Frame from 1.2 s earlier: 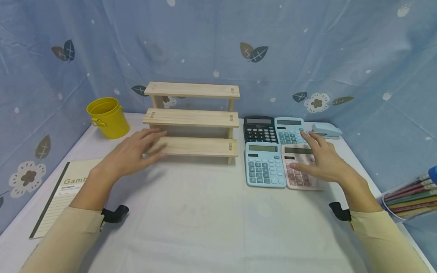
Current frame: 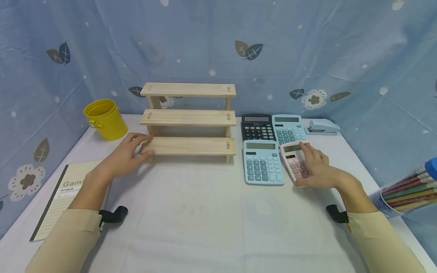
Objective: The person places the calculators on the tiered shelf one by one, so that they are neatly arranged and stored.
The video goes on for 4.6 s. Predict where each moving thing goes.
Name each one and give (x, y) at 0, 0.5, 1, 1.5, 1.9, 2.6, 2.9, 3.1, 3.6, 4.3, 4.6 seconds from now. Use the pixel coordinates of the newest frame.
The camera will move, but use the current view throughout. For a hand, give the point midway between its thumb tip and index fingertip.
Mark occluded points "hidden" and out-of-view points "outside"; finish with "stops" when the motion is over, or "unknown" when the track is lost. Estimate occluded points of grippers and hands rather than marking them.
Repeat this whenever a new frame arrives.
pink calculator: (300, 164) (302, 164) (307, 162) (308, 149) (302, 140) (279, 125) (268, 117) (260, 112) (244, 97) (219, 89) (211, 84)
right hand: (299, 164) (303, 165) (312, 160) (314, 149) (307, 141) (285, 123) (275, 116) (267, 111) (249, 97) (224, 87) (214, 82)

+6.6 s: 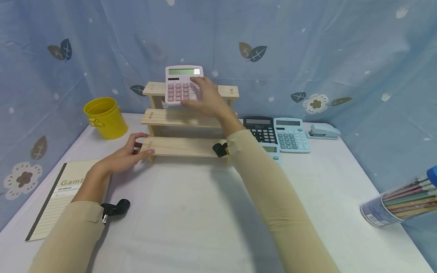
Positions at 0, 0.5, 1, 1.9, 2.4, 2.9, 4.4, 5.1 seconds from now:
pink calculator: (184, 85) (178, 82) (174, 81) stops
right hand: (186, 90) (178, 85) (172, 84) (170, 85) (171, 85) (187, 87) (253, 125) (261, 138)

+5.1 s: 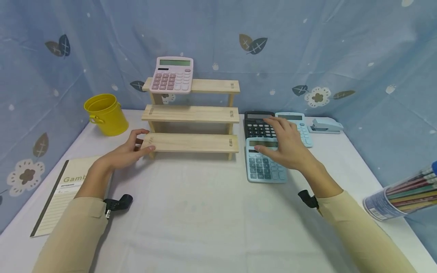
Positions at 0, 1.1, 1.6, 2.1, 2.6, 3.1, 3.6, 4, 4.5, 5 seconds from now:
light blue calculator: (266, 160) (266, 159) (268, 159) (269, 160) (272, 159) (278, 158) (280, 155) (280, 138) (270, 123) (255, 110)
right hand: (262, 134) (257, 147) (259, 156) (264, 156) (271, 154) (278, 154) (280, 151) (282, 137) (273, 120) (258, 105)

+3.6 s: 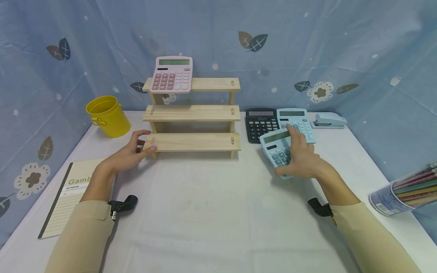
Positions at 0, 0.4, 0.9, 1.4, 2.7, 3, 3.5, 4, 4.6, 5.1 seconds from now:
light blue calculator: (282, 152) (281, 135) (271, 120) (256, 107) (223, 78) (216, 79) (214, 77) (211, 76) stops
right hand: (283, 148) (284, 133) (274, 117) (258, 102) (222, 74) (216, 73) (211, 74) (208, 78) unknown

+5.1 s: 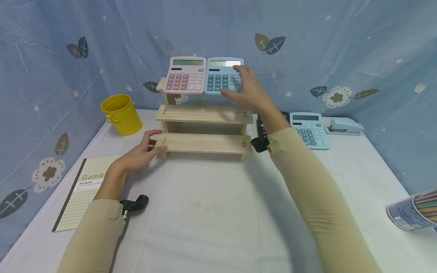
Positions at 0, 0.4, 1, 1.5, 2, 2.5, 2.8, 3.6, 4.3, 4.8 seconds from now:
right hand: (228, 76) (240, 80) (265, 93) (285, 100) (300, 109) (309, 112) (308, 113) (307, 123) (307, 128) (306, 129)

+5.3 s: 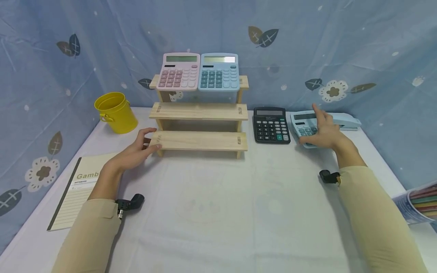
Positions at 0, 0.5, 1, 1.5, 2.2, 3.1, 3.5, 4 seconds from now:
light blue calculator: (311, 129) (312, 123) (306, 117) (290, 115) (258, 122) (218, 126) (204, 121) (190, 114)
right hand: (309, 121) (312, 115) (307, 112) (292, 111) (259, 121) (219, 127) (204, 122) (190, 119)

